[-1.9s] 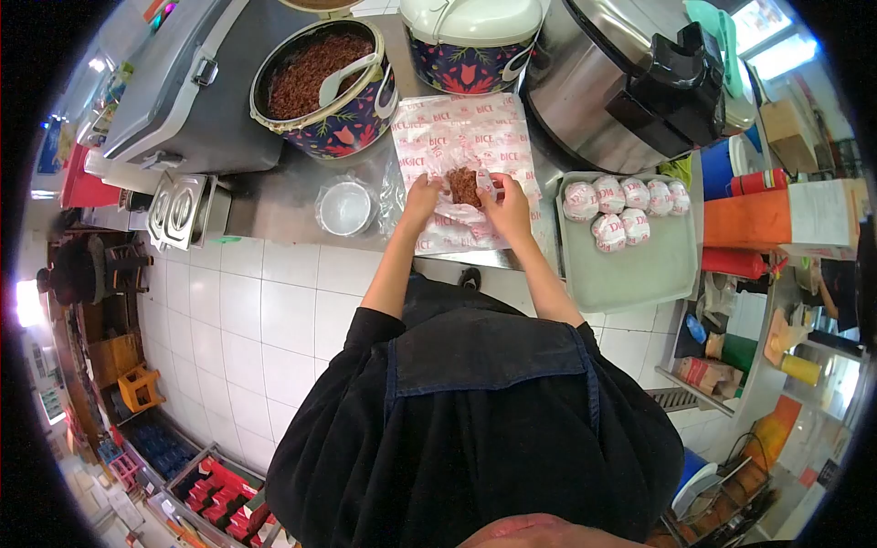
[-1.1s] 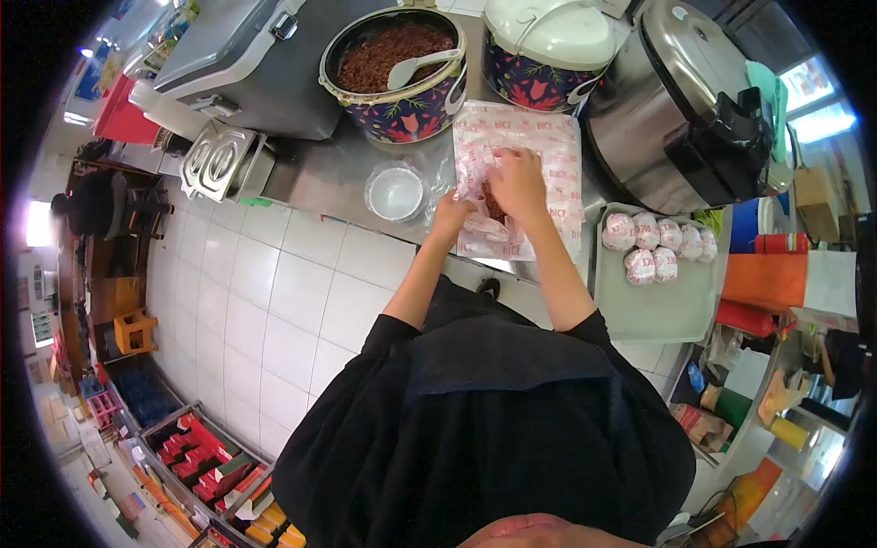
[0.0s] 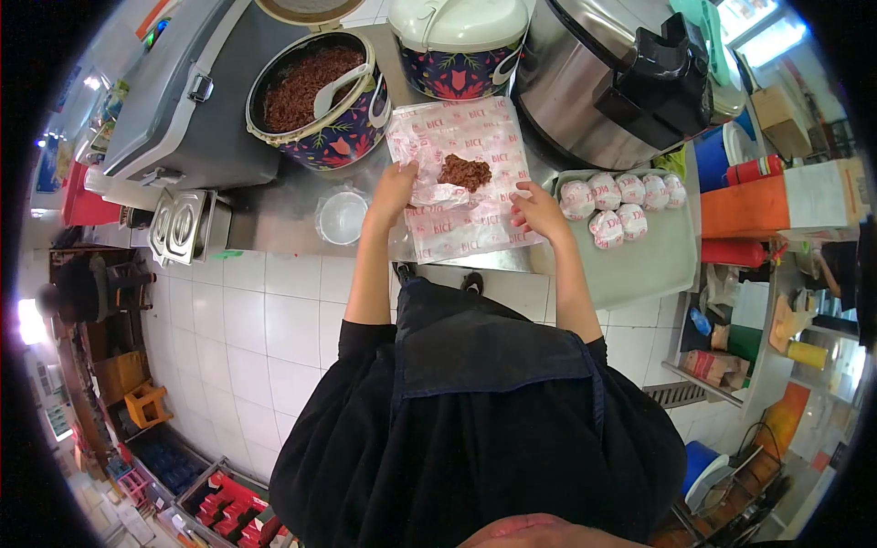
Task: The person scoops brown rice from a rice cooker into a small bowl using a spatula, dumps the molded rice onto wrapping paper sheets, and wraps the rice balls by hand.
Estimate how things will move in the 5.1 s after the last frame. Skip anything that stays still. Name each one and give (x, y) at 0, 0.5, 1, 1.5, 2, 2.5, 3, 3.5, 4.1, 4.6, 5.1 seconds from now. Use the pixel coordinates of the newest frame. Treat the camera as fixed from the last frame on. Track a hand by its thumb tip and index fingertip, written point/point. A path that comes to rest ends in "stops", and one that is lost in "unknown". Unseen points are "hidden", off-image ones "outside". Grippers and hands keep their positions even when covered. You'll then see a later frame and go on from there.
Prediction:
crumpled RICE-printed paper wrapper: (428, 185) (402, 192) (397, 195) (428, 203) (432, 192) (442, 153) (397, 104) (402, 97) stops
left hand: (412, 159)/(414, 169) (390, 175)/(390, 175) (387, 193)/(387, 190) (413, 193)/(415, 190) (437, 181)/(427, 173) (442, 155)/(419, 141) (457, 256)/(455, 221) (454, 242)/(456, 238) (441, 240)/(448, 231) (486, 231)/(486, 197) (482, 223)/(477, 183)
right hand: (511, 194)/(517, 184) (514, 204)/(521, 190) (498, 210)/(505, 189) (446, 231)/(440, 191) (434, 204)/(453, 182) (450, 155)/(446, 138) (385, 67)/(384, 83) (402, 70)/(395, 73) (504, 228)/(501, 223) (481, 154)/(482, 150) (454, 137)/(453, 128)

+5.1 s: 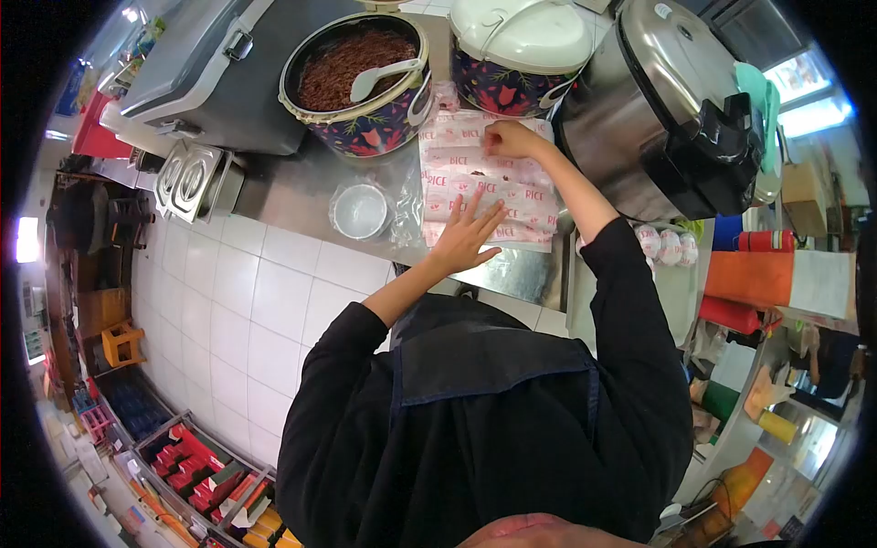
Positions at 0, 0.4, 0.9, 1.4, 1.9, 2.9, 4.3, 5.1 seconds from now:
brown rice ball with RICE-printed wrapper: (482, 182) (481, 190) (478, 202) (489, 204) (483, 194) (482, 207) (484, 199) (475, 189)
left hand: (499, 246)/(504, 206) (493, 232)/(497, 198) (480, 216)/(477, 193) (451, 218)/(468, 204) (450, 194)/(447, 187) (459, 216)/(463, 207) (471, 198)/(475, 187) (452, 194)/(452, 166)
right hand: (489, 151)/(489, 142) (490, 192)/(496, 186) (486, 203)/(483, 191) (515, 225)/(513, 210) (504, 195)/(516, 181) (502, 218)/(501, 206) (491, 202)/(494, 185) (460, 212)/(472, 190)

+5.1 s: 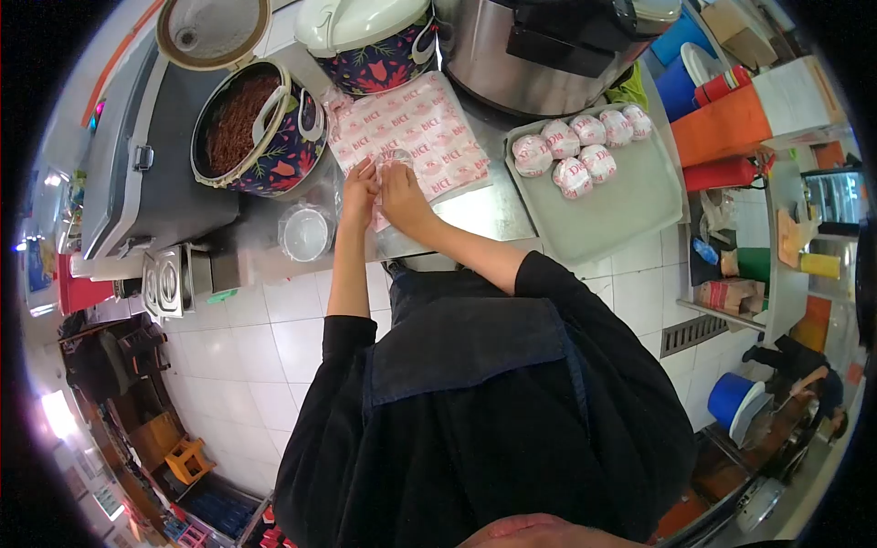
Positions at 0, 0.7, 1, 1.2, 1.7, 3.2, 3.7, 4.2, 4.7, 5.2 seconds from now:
brown rice ball with RICE-printed wrapper: (391, 164) (551, 192) (550, 199) (552, 193) (550, 191) hidden hidden hidden hidden hidden
small plastic-lined white bowl: (304, 233) (304, 233) (304, 233) (304, 233) (304, 233) (269, 259) (237, 231) (238, 230) (238, 226) (204, 235)
white rice spatula: (263, 118) (263, 118) (263, 118) (263, 118) (263, 118) (259, 111) (255, 111) (263, 131) (264, 139) (262, 124)
left hand: (375, 180)/(366, 156) (450, 174)/(442, 147) (543, 215)/(559, 181) (540, 210)/(555, 180) (541, 207)/(552, 179) (238, 251)/(257, 234) (207, 228)/(226, 204) (208, 227)/(226, 205) (205, 228)/(229, 204) (175, 233)/(193, 210)
right hand: (387, 192)/(387, 167) (560, 182)/(552, 190) (561, 183)/(555, 197) (563, 193)/(567, 196) (607, 156)/(609, 155) (251, 100)/(249, 88) (241, 108)/(244, 103) (241, 133)/(243, 132) (242, 141)/(240, 140) (236, 122)/(241, 120)

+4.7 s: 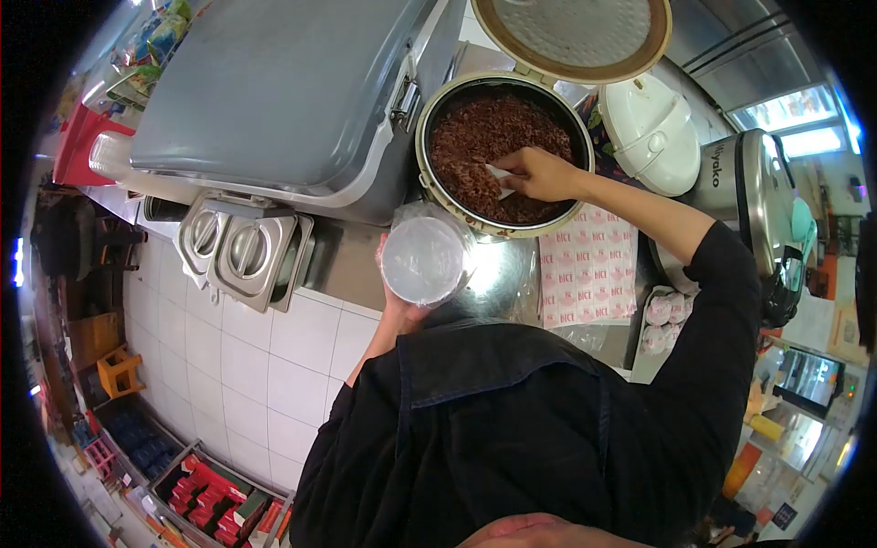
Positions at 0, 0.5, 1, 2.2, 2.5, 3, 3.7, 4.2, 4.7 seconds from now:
small plastic-lined white bowl: (425, 259) (414, 272) (497, 151) (420, 257) (425, 263) (428, 262) (424, 258) (431, 252) (483, 158)
white rice spatula: (502, 178) (522, 169) (548, 116) (520, 146) (517, 152) (509, 178) (513, 190) (531, 177) (507, 143)
left hand: (377, 235)/(422, 224) (365, 241)/(410, 227) (472, 117)/(497, 112) (366, 236)/(412, 217) (371, 242)/(421, 225) (374, 243)/(428, 227) (368, 244)/(421, 223) (374, 247)/(420, 214) (456, 129)/(495, 118)
right hand: (506, 180)/(490, 166) (528, 165)/(520, 156) (559, 130)/(540, 99) (539, 143)/(538, 134) (535, 152)/(534, 140) (512, 172)/(509, 161) (513, 189)/(512, 183) (538, 181)/(523, 178) (557, 190)/(538, 134)

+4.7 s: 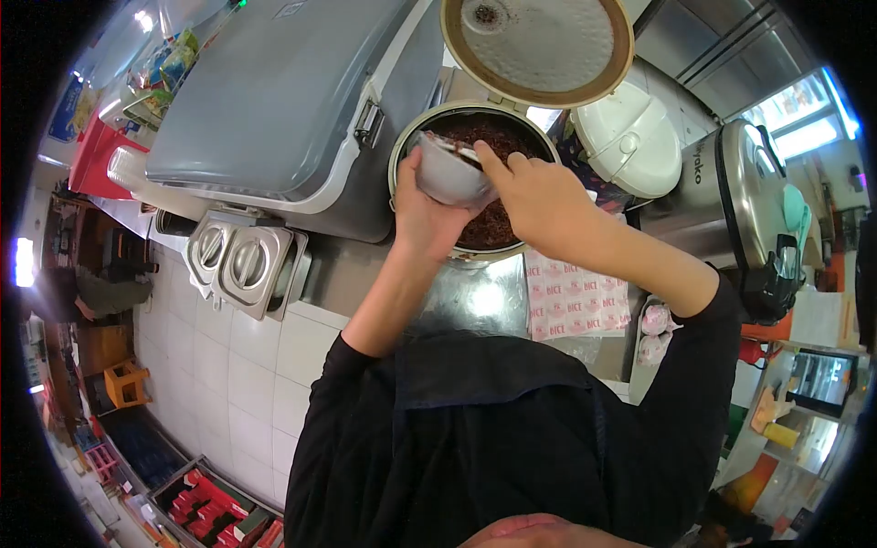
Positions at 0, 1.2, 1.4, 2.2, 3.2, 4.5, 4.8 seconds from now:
small plastic-lined white bowl: (451, 171) (459, 178) (467, 190) (445, 202) (590, 272) (528, 329) (477, 334)
white rice spatula: (470, 155) (472, 182) (475, 199) (503, 167) stops
left hand: (416, 144)/(455, 132) (408, 153)/(454, 140) (420, 157)/(462, 151) (392, 174)/(441, 162) (576, 334)/(582, 320) (569, 351)/(559, 344) (570, 348)/(566, 341)
right hand: (514, 192)/(491, 142) (510, 200)/(502, 177) (511, 211)/(503, 193) (537, 173)/(527, 162) (578, 269)/(589, 251) (535, 309)/(506, 284) (482, 314)/(475, 289)

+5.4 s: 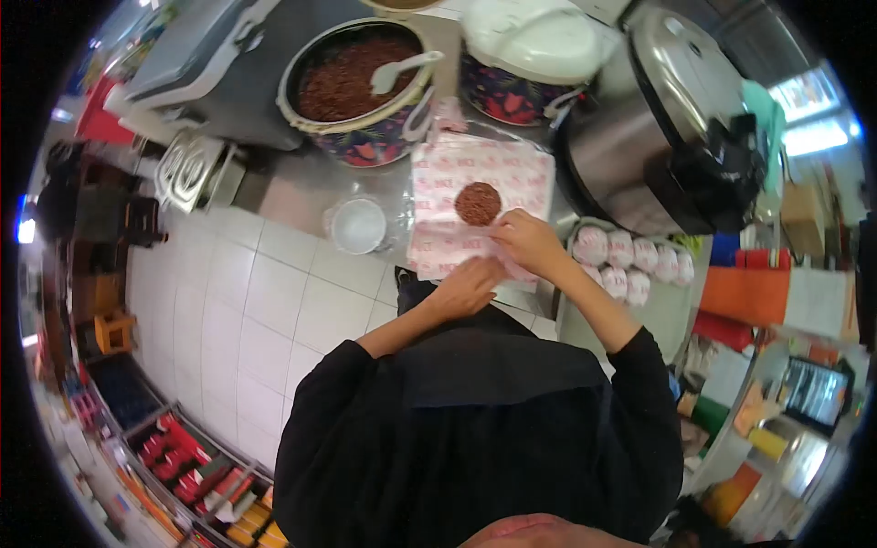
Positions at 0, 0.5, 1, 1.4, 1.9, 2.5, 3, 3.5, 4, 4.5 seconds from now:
brown rice ball with RICE-printed wrapper: (478, 207) (479, 225) (477, 218) (477, 222) (475, 227) (478, 212) (478, 233) (478, 231) (468, 224) (455, 218)
left hand: (496, 292)/(506, 271) (493, 298)/(498, 268) (498, 263)/(498, 224) (490, 254)/(488, 226) (450, 245)/(467, 230) (457, 217)/(452, 190) (453, 237)/(453, 234) (462, 255)/(461, 236) (461, 225)/(457, 222) (460, 226)/(450, 220)
right hand: (503, 240)/(496, 229) (499, 249)/(497, 244) (488, 177)/(486, 162) (493, 224)/(486, 218) (505, 250)/(497, 235) (510, 218)/(516, 200) (508, 239)/(512, 235) (500, 244)/(504, 233) (476, 236)/(479, 229) (469, 226)/(468, 216)

